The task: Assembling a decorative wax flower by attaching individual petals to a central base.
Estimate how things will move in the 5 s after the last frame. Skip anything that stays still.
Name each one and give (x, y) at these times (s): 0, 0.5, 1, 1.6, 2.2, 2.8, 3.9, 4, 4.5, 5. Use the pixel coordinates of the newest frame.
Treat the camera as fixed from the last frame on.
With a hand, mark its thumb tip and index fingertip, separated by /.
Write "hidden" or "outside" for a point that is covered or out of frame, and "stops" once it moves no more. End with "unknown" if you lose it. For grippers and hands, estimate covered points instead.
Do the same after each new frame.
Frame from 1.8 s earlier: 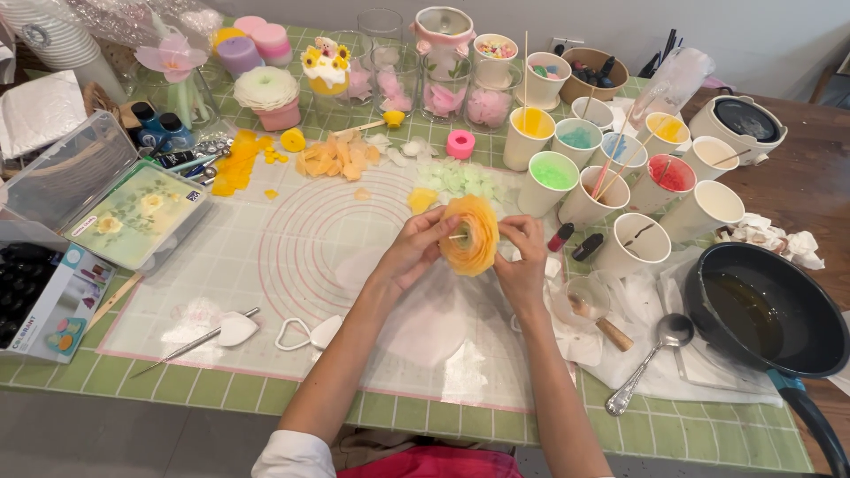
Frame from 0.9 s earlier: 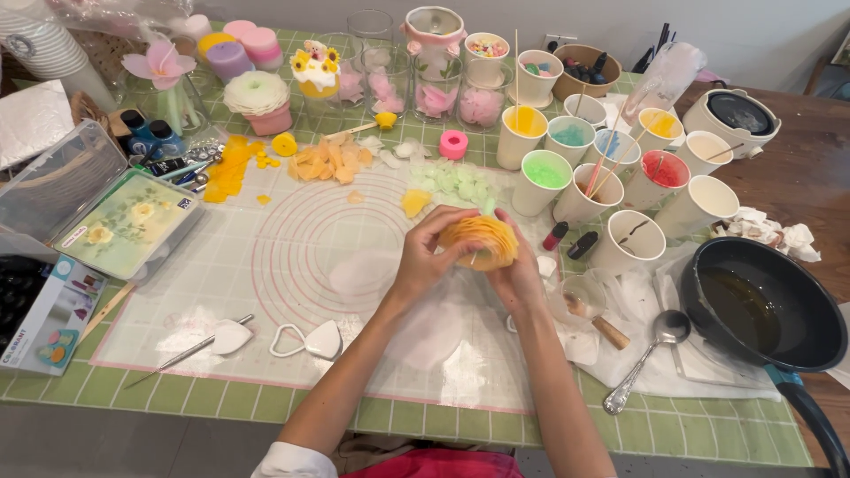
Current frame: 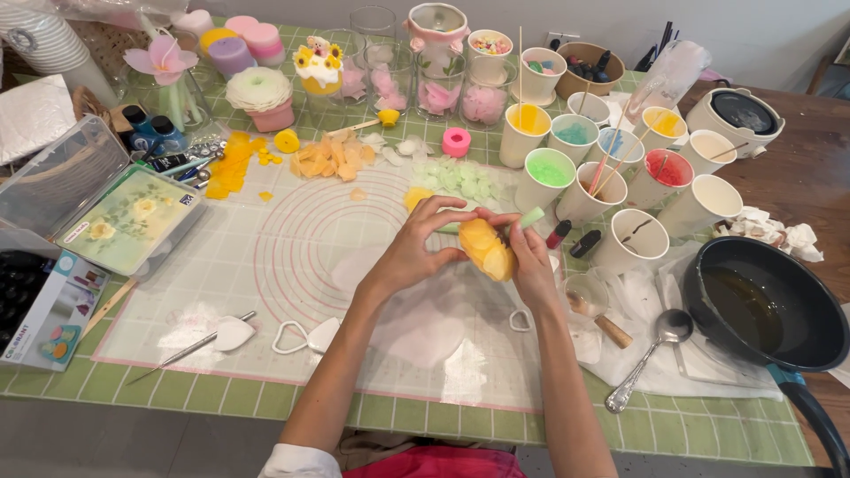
orange-yellow wax flower with green stick: (487, 250) (523, 231) (510, 232) (491, 232) (469, 220) (485, 235) (487, 237) (485, 237) (487, 239) (496, 240)
yellow wax petal: (417, 198) (417, 198) (416, 198) (407, 184) (686, 184) hidden hidden hidden (754, 256) (524, 198)
left hand: (466, 262)/(475, 218) (392, 170)/(392, 146) (408, 210)/(408, 188) (399, 181)/(394, 176) (662, 181)/(689, 161) (735, 265)/(740, 271) (768, 297)/(782, 296) (773, 293)/(777, 296) (748, 246)/(751, 243) (503, 196)/(502, 191)
right hand: (517, 222)/(489, 223) (550, 215)/(514, 198) (546, 213)/(520, 206) (524, 210)/(502, 211) (506, 215)/(487, 211) (512, 211)/(492, 219) (512, 214)/(496, 216) (513, 215)/(499, 217) (513, 217)/(499, 222) (528, 216)/(509, 222)

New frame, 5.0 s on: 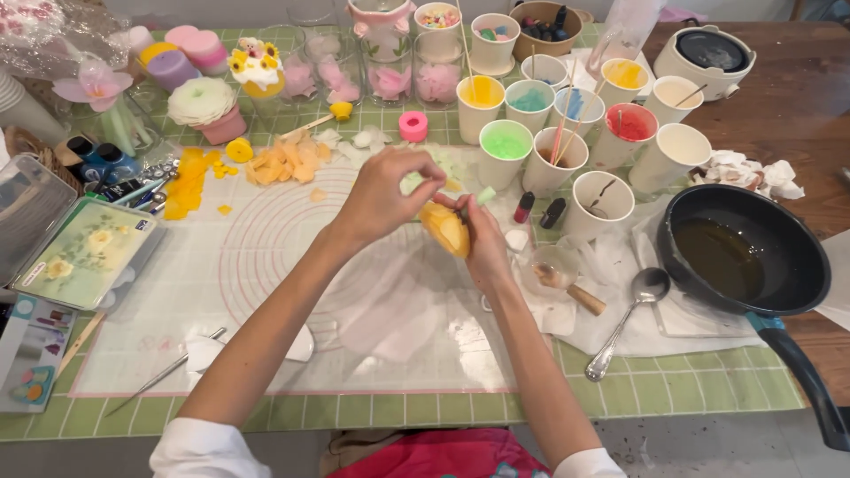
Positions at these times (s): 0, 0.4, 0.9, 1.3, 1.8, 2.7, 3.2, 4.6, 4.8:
left hand: (437, 184)/(435, 179) (441, 216)/(441, 209) (438, 217)/(445, 214) (432, 216)/(443, 214) (439, 247)/(451, 216) (438, 245)/(450, 219) (439, 247)/(452, 219) (432, 232)/(451, 200) (430, 232)/(449, 202)
right hand: (476, 199)/(458, 208) (473, 201)/(458, 203) (468, 205)/(459, 205) (464, 206)/(456, 206) stops

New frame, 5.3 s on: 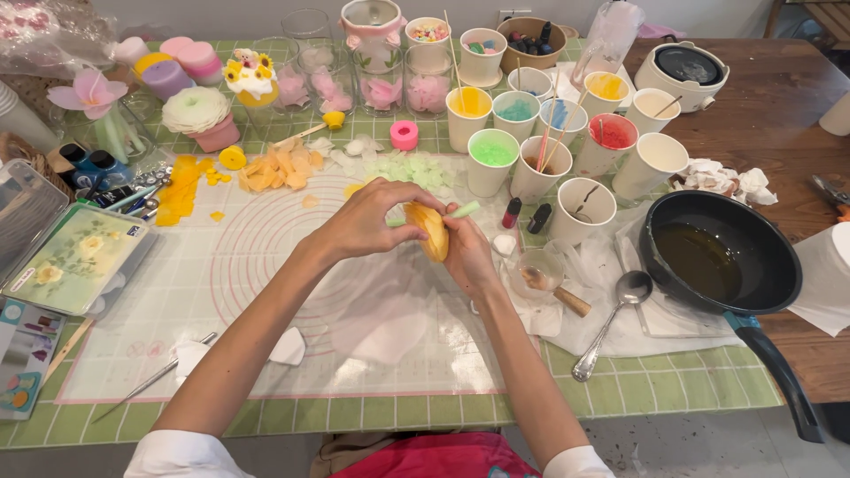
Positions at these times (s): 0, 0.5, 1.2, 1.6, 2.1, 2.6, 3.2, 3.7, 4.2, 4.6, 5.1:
orange-yellow wax flower with green stick: (429, 231) (431, 232) (449, 227) (451, 226) (450, 225) (457, 227) (419, 242) (400, 243) (422, 249) (422, 243) (417, 234)
yellow wax petal: hidden hidden hidden hidden hidden (373, 185) (430, 112) (672, 189) hidden hidden hidden
left hand: (423, 240)/(439, 210) (431, 234)/(440, 203) (446, 182)/(458, 179) (461, 185)/(473, 171) (456, 184)/(468, 172) (373, 174)/(359, 174) (419, 106)/(415, 102) (666, 179)/(667, 173) (693, 233)/(700, 234) (682, 242)/(690, 241) (704, 235)/(711, 233)
right hand: (449, 216)/(444, 210) (458, 210)/(445, 206) (471, 208)/(447, 184) (480, 205)/(448, 187) (478, 205)/(447, 188) (480, 200)/(443, 186) (440, 212)/(431, 212) (404, 250)/(403, 236) (425, 231)/(418, 221) (428, 219)/(426, 214) (437, 209)/(432, 207)

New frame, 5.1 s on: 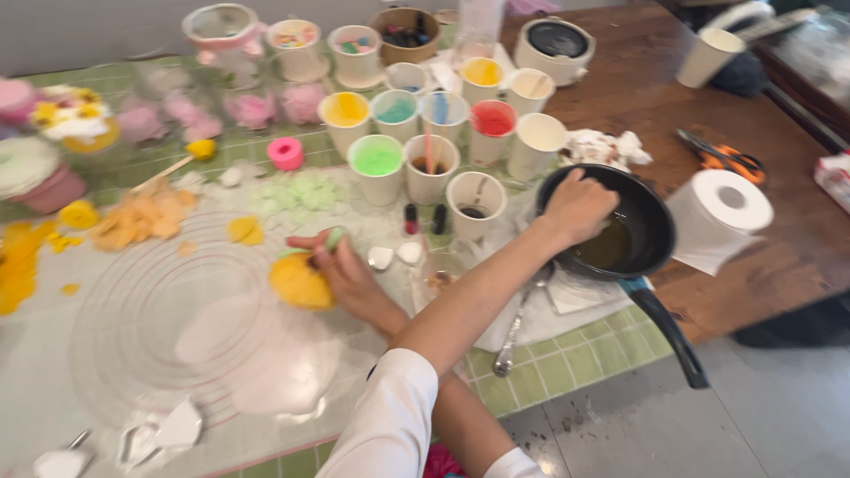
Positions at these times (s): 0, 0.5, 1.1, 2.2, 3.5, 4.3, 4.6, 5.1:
orange-yellow wax flower with green stick: (301, 280) (305, 285) (320, 290) (321, 289) (319, 285) stops
left hand: (593, 219)/(598, 215) (543, 165)/(541, 156) (296, 272)/(296, 267) (294, 286)/(302, 277) (304, 307)/(311, 267) (305, 306)/(312, 265) (305, 306)/(313, 267) (313, 309)/(317, 251)
right hand: (318, 248)/(313, 246) (328, 242)/(302, 248) (343, 239)/(331, 238) (335, 258)/(333, 246) (338, 256)/(336, 245) (340, 245)/(339, 242) (334, 254)/(338, 243) (345, 246)/(342, 238)

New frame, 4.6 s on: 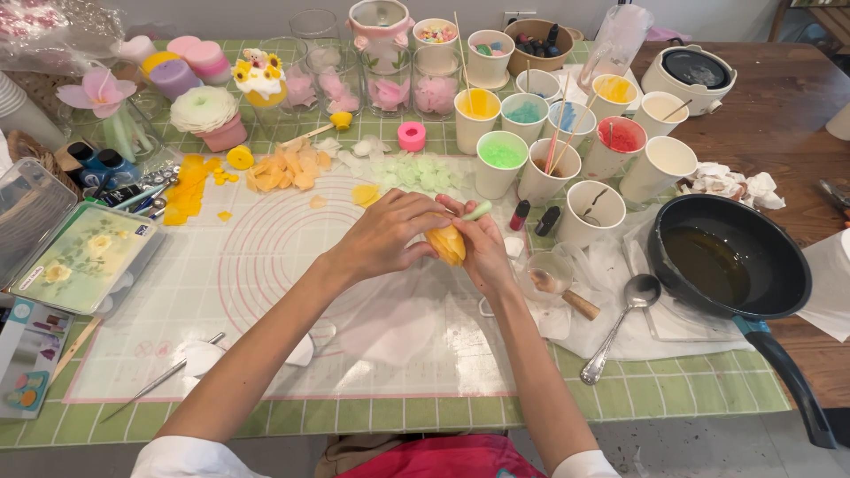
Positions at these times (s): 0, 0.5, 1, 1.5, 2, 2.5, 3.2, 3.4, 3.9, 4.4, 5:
orange-yellow wax flower with green stick: (446, 243) (448, 239) (452, 230) (468, 223) (456, 238) stops
left hand: (432, 257)/(449, 223) (441, 259)/(456, 209) (447, 199)/(460, 192) (475, 188)/(486, 182) (471, 205)/(478, 201) (468, 206)/(478, 205) (466, 208)/(486, 206) (467, 202)/(485, 200) (466, 209)/(482, 201) (466, 185)/(473, 182) (358, 195)/(348, 186)
right hand: (458, 220)/(464, 211) (468, 216)/(467, 208) (480, 216)/(460, 202) (493, 212)/(471, 197) (478, 214)/(449, 203) (480, 219)/(452, 214) (478, 219)/(451, 213) (480, 220)/(455, 211) (478, 218)/(457, 213) (480, 214)/(446, 205) (478, 211)/(451, 201)

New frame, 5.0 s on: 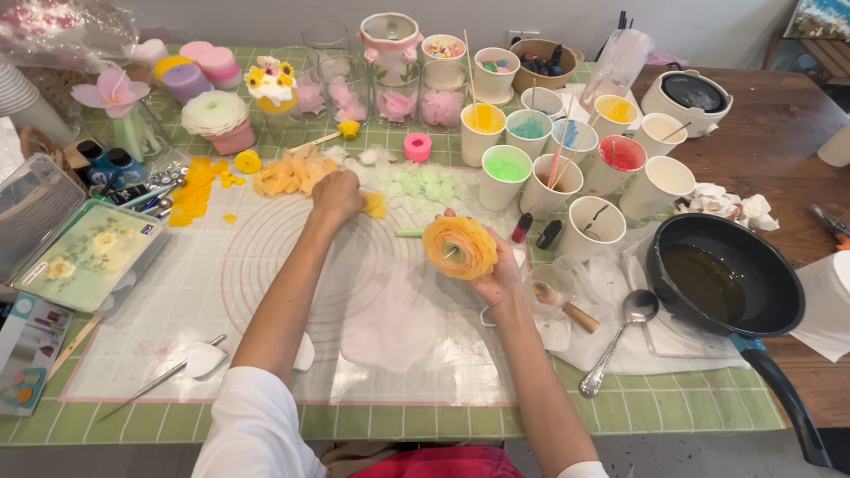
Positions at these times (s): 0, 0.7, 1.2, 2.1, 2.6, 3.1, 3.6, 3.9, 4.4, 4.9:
orange-yellow wax flower with green stick: (460, 247) (426, 255) (424, 260) (427, 250) (429, 253) (456, 262) (452, 256) stops
yellow wax petal: (372, 202) (475, 130) (733, 252) hidden hidden (615, 152) hidden hidden hidden hidden
left hand: (363, 203)/(354, 194) (474, 141)/(476, 133) (717, 239)/(724, 242) (699, 253)/(703, 259) (721, 263)/(728, 266) (612, 151)/(614, 140) (448, 229)/(450, 227) (445, 240)/(452, 235) (438, 237)/(450, 234) (444, 265)/(462, 234)
right hand: (482, 224)/(456, 212) (439, 237)/(435, 227) (425, 244)/(427, 227) (433, 227)/(430, 224) (450, 221)/(440, 222) (466, 224)/(448, 216) (473, 221)/(460, 222) (467, 224)/(458, 223) (463, 229)/(458, 223) (466, 232)/(461, 221)

